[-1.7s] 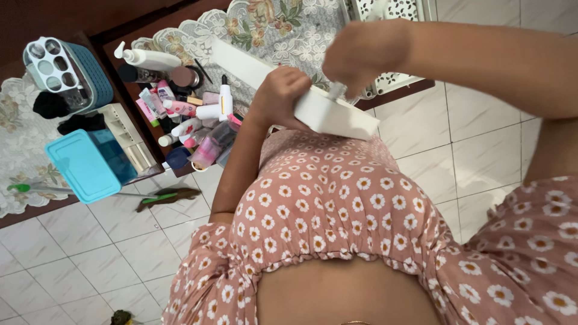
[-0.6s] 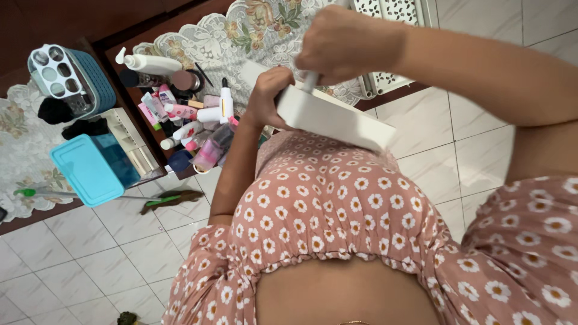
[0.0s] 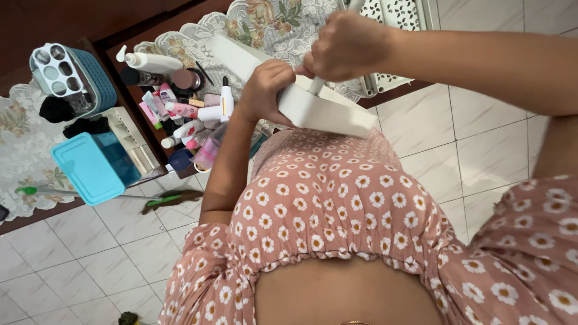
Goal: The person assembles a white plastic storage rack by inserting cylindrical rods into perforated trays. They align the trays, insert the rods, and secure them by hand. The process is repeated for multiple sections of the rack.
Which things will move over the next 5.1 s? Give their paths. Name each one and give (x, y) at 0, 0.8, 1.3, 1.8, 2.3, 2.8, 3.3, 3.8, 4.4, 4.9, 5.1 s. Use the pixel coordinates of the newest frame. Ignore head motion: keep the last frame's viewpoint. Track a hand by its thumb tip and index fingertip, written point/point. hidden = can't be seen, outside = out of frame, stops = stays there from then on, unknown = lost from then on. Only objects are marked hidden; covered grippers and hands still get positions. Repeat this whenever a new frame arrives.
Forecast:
white perforated plastic tray: (298, 92) (282, 84) (327, 108) (303, 94) (285, 87) (328, 111) (282, 79) (338, 121) (291, 81) (341, 119) (313, 100)
white plastic rod: (338, 41) (370, 48) (332, 40) (346, 42) (347, 47) (340, 45) (370, 54) (333, 46) (350, 39) (335, 37) (367, 49)
left hand: (303, 129)/(289, 85) (321, 132)/(311, 85) (305, 128)/(295, 85) (308, 134)/(292, 88) (309, 132)/(290, 91) (310, 133)/(298, 92) (324, 132)/(312, 86) (310, 137)/(302, 92) (307, 128)/(293, 81) (307, 135)/(299, 88) (321, 136)/(311, 90)
right hand: (309, 68)/(337, 56) (362, 102)/(375, 77) (307, 56)/(330, 55) (341, 87)/(349, 68) (326, 75)/(340, 72) (312, 66)/(326, 63) (359, 93)/(363, 85) (306, 62)/(318, 63) (327, 65)/(349, 61) (325, 67)/(329, 54) (366, 92)/(365, 77)

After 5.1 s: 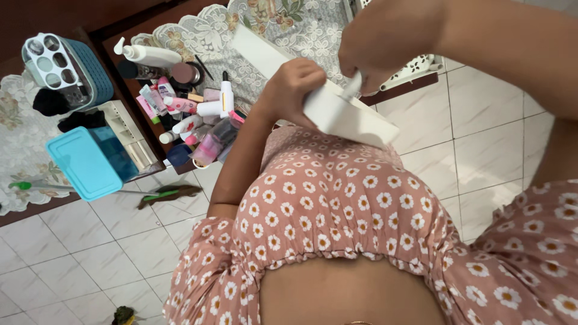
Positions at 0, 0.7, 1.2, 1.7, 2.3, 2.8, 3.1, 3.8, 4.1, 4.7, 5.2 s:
white perforated plastic tray: (316, 95) (331, 104) (295, 82) (283, 92) (276, 94) (275, 91) (276, 90) (272, 91) (274, 92) (273, 87) (275, 86)
white plastic rod: (375, 45) (356, 44) (401, 26) (383, 68) (371, 85) (368, 81) (376, 82) (370, 82) (368, 86) (369, 76) (374, 74)
left hand: (323, 132)/(315, 84) (315, 132)/(315, 75) (294, 54)/(304, 26) (291, 55)/(308, 49) (292, 73)/(304, 65) (288, 72)/(300, 63) (288, 72)/(300, 64) (284, 71)/(295, 61) (290, 77)/(298, 66) (287, 70)/(296, 57) (290, 62)/(301, 52)
right hand: (371, 89)/(370, 73) (330, 50)/(345, 55) (317, 41)/(326, 31) (321, 76)/(338, 64) (334, 94)/(344, 103) (335, 71)/(335, 92) (321, 88)/(332, 76) (317, 89)/(321, 71) (326, 96)/(335, 92) (318, 83)/(324, 69) (315, 82)/(326, 73)

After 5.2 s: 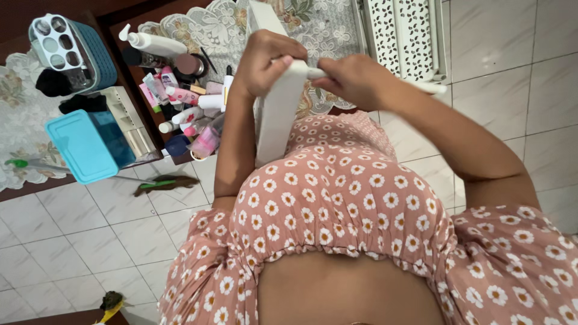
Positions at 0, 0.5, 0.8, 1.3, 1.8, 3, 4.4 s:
white perforated plastic tray: (274, 88) (271, 90) (269, 87) (272, 87) (265, 80) (319, 51) (332, 59)
white plastic rod: (375, 81) (365, 80) (373, 78) (365, 82) (362, 77) (420, 58) hidden
left hand: (291, 66)/(302, 55) (282, 68)/(295, 57) (276, 66)/(291, 56) (282, 68)/(294, 58) (259, 62)/(281, 58) (275, 45)/(289, 41) (285, 65)/(306, 66)
right hand: (315, 86)/(327, 77) (320, 79)/(319, 91) (316, 81)/(329, 68) (319, 80)/(326, 91) (321, 82)/(328, 65) (425, 38)/(424, 39) (357, 92)/(353, 82)

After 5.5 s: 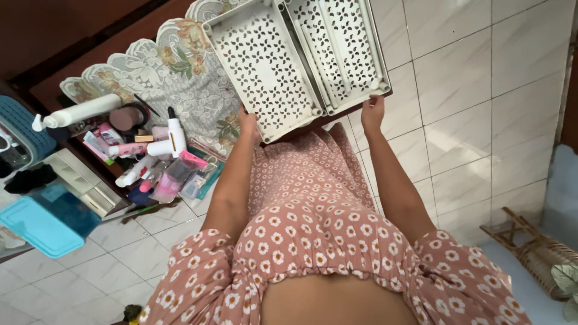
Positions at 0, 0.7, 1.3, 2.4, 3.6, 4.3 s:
white perforated plastic tray: (336, 43) (340, 48) (315, 54) (256, 79) (254, 77) (258, 82)
left hand: (258, 114)/(247, 90) (254, 106)/(248, 92) (243, 91)/(240, 85) (241, 103)/(232, 86) (240, 93)/(238, 90) (245, 102)/(241, 96)
right hand: (365, 94)/(371, 88) (354, 103)/(350, 105) (335, 112)/(336, 106) (310, 130)/(309, 139) (338, 96)/(329, 110) (340, 83)/(348, 81)

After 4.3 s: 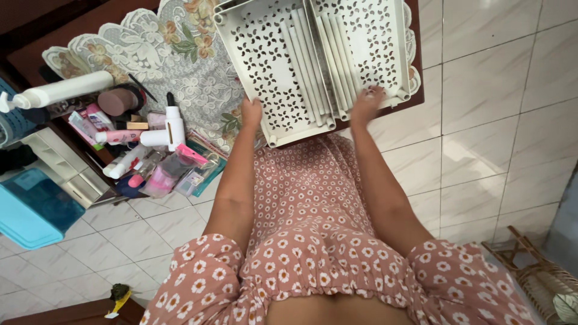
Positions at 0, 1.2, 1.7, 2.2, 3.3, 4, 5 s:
white perforated plastic tray: (275, 70) hidden (297, 61) (297, 61) (322, 60) (351, 53) (365, 46)
white perforated plastic tray: (363, 50) (298, 58) (225, 72) (242, 86) (270, 61) (346, 42) (256, 75)
bunch of white plastic rods: (337, 61) (280, 64) (217, 93) (231, 107) (246, 79) (310, 50) (228, 100)
left hand: (259, 92)/(255, 84) (286, 96)/(264, 79) (225, 115)/(220, 105) (235, 130)/(230, 118) (250, 110)/(248, 88) (308, 88)/(304, 63) (245, 127)/(237, 104)
right hand: (367, 82)/(375, 80) (334, 115)/(344, 107) (336, 119)/(336, 117) (325, 75)/(327, 68) (319, 71)/(318, 57) (390, 43)/(386, 32) (345, 81)/(349, 67)

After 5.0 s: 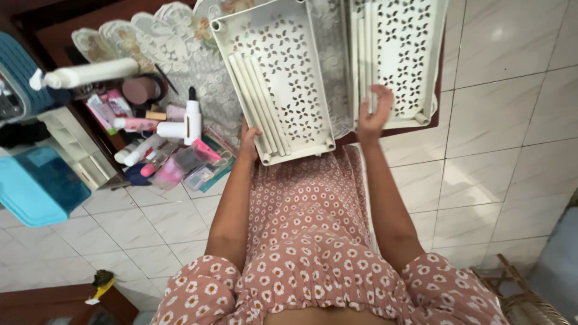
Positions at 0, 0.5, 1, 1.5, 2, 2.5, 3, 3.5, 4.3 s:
white perforated plastic tray: (275, 81) (273, 91) stops
white plastic rod: hidden hidden (256, 99) (256, 99) (258, 98) (263, 96) (238, 101) (222, 102) (175, 39)
bunch of white plastic rods: (257, 104) (237, 112) (238, 102) (238, 102) (256, 98) (264, 104) stops
left hand: (258, 130)/(252, 107) (261, 131)/(250, 112) (259, 128)/(249, 113) (270, 126)/(258, 107) (286, 126)/(269, 106) (282, 119)/(271, 105) (274, 81)/(273, 66) (246, 77)/(250, 73) (274, 71)/(266, 55)
right hand: (366, 98)/(371, 85) (294, 126)/(291, 117) (299, 124)/(306, 103) (294, 130)/(293, 119) (288, 126)/(292, 119) (302, 124)/(303, 114) (298, 133)/(297, 123) (308, 129)/(310, 119) (308, 75)/(305, 72)

